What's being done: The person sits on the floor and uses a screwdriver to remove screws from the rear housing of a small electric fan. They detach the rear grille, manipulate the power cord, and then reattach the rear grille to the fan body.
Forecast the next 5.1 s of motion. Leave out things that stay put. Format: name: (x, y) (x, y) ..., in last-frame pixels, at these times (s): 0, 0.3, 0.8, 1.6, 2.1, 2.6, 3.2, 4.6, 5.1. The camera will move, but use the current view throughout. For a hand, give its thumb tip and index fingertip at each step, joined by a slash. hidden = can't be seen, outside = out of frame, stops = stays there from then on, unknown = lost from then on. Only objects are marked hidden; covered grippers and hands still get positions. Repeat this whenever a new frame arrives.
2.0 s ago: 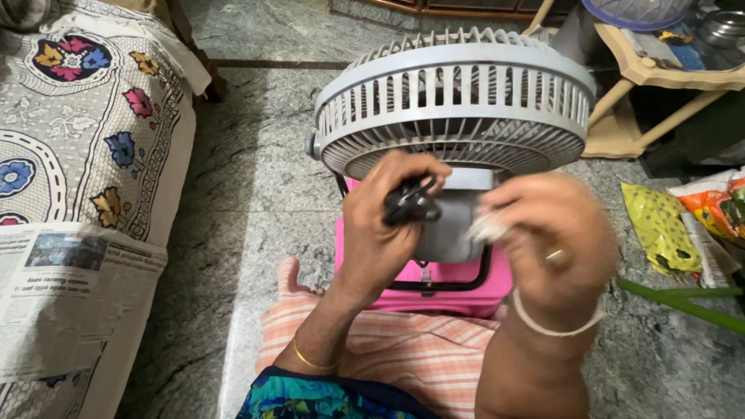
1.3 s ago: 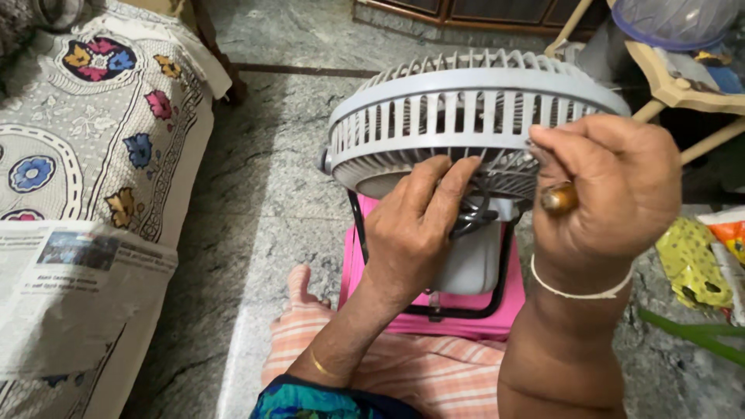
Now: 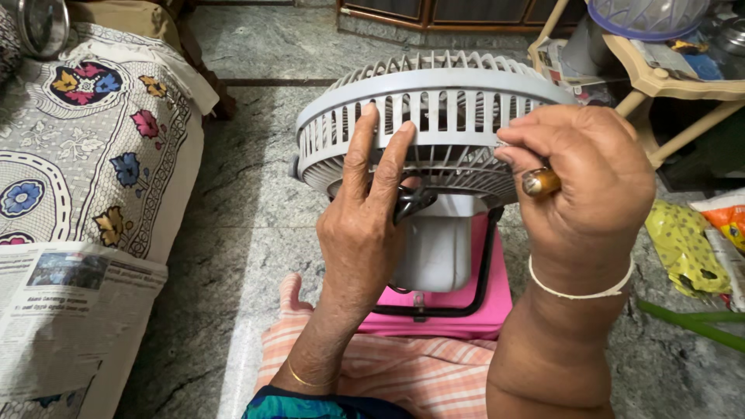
amber-handled screwdriver: (540, 182) (550, 184) (581, 168) (660, 155) (614, 166) (599, 170) (594, 150) (600, 165) (623, 162)
small whitish cleaning wad: (503, 142) (521, 124) hidden hidden hidden hidden hidden hidden hidden
right hand: (484, 140)/(510, 136) (498, 133)/(520, 133) (535, 121)/(545, 125) (576, 139)/(590, 125) (559, 131)/(561, 122) (557, 134)/(559, 134) (559, 122)/(562, 114) (559, 125)/(568, 131) (561, 131)/(575, 132)

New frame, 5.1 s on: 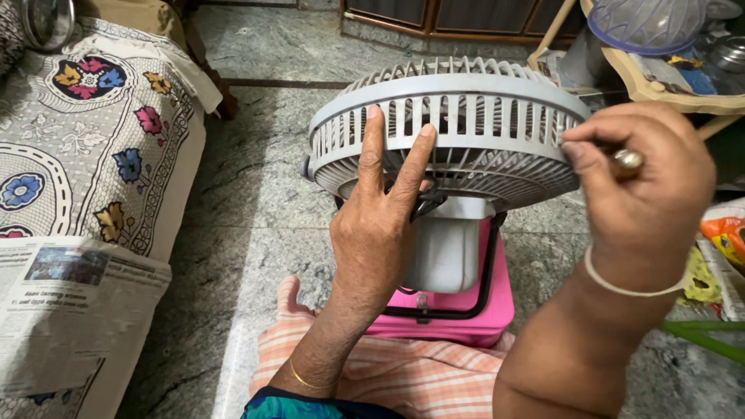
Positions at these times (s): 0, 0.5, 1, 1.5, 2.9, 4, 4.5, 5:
amber-handled screwdriver: (625, 162) (611, 164) (603, 183) (619, 180) (590, 184) stops
small whitish cleaning wad: hidden hidden hidden (572, 133) (548, 142) (560, 153) stops
right hand: (566, 132)/(579, 133) (574, 143)/(580, 139) (589, 146)/(575, 129) (559, 151)/(574, 137) (541, 144)/(559, 138) (540, 148)/(559, 143) (539, 154)/(562, 145) (542, 157)/(561, 151)

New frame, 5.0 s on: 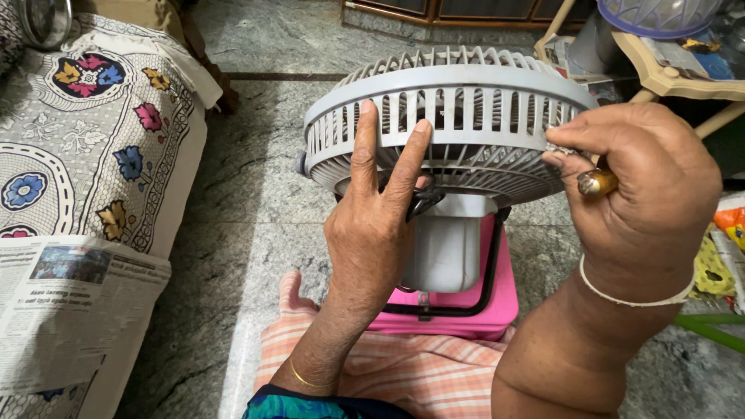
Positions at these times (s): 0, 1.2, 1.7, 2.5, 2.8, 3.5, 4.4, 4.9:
bundled black power cord: (425, 201) (424, 201) (424, 200) (424, 199) (421, 198) (443, 220) (435, 208) (437, 208)
amber-handled screwdriver: (596, 183) (596, 179) (595, 178) (572, 187) (511, 216) (481, 230) (543, 220) (529, 232)
small whitish cleaning wad: (562, 149) (563, 148) (561, 147) (544, 149) (480, 176) (465, 205) (511, 197) (494, 197)
left hand: (422, 175)/(425, 124) (420, 176)/(426, 126) (421, 175)/(425, 125) (418, 173)/(423, 124) (417, 173)/(419, 128) (417, 209)/(439, 178) (415, 203)/(428, 189) (418, 205)/(429, 187)
right hand: (546, 149)/(566, 142) (533, 142)/(558, 139) (533, 143)/(555, 137) (524, 141)/(539, 130) (469, 175)/(484, 164) (467, 199)/(463, 193) (506, 198)/(514, 194) (490, 192)/(499, 190)

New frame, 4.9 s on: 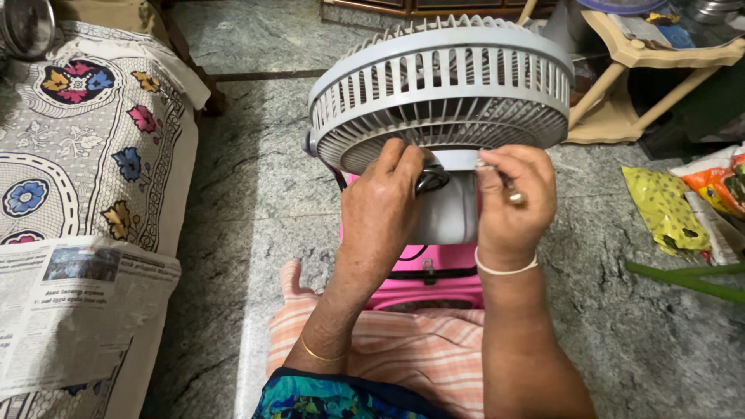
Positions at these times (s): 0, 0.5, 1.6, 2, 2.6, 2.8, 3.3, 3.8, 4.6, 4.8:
bundled black power cord: (431, 179) (413, 176) (422, 182) stops
amber-handled screwdriver: (513, 194) (447, 197) (486, 222) (481, 222) (512, 219) (502, 222) stops
small whitish cleaning wad: (481, 166) hidden hidden hidden hidden (465, 210) (466, 204) stops
right hand: (477, 162)/(485, 160) (435, 168)/(432, 155) (461, 193)/(466, 187) (456, 197)/(461, 189) (473, 206)/(478, 201) (465, 207)/(467, 201) (467, 201)/(470, 192) (465, 203)/(471, 192) stops

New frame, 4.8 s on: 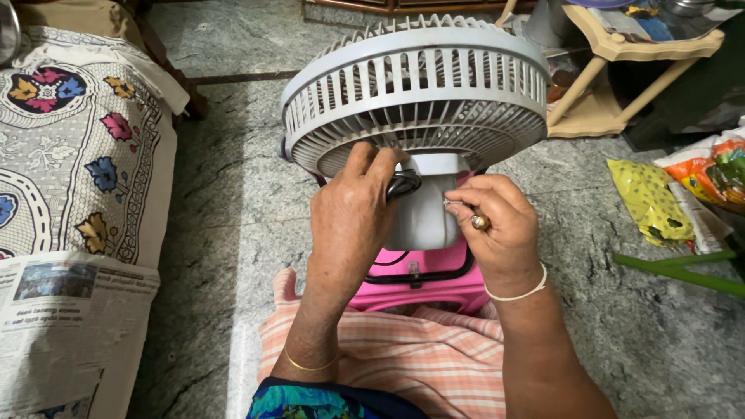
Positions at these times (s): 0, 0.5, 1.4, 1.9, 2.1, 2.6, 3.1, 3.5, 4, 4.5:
amber-handled screwdriver: (478, 220) (473, 223) (463, 229) (466, 228) (464, 240) (489, 211) (481, 221) (490, 209) (497, 205) (501, 212)
right hand: (449, 206)/(453, 193) (448, 204)/(452, 194) (440, 202)/(442, 193) (437, 210)/(445, 198) (436, 214)/(441, 209) (445, 204)/(454, 193) (451, 202)/(456, 192) (448, 206)/(455, 191) (453, 216)/(461, 202) (458, 217)/(462, 204)

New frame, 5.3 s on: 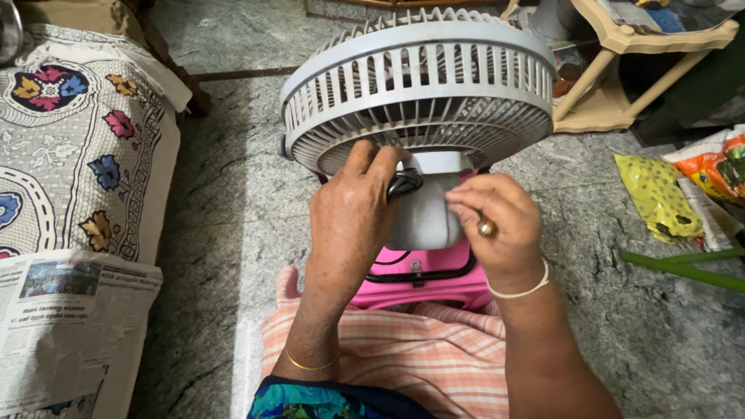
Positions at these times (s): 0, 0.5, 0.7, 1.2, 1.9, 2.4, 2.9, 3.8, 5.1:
amber-handled screwdriver: (485, 227) (472, 231) (487, 218) (505, 195) (485, 218) stops
right hand: (451, 202)/(451, 193) (449, 201)/(447, 193) (455, 198)/(455, 185) (467, 190)/(471, 181) (452, 198)/(454, 190) stops

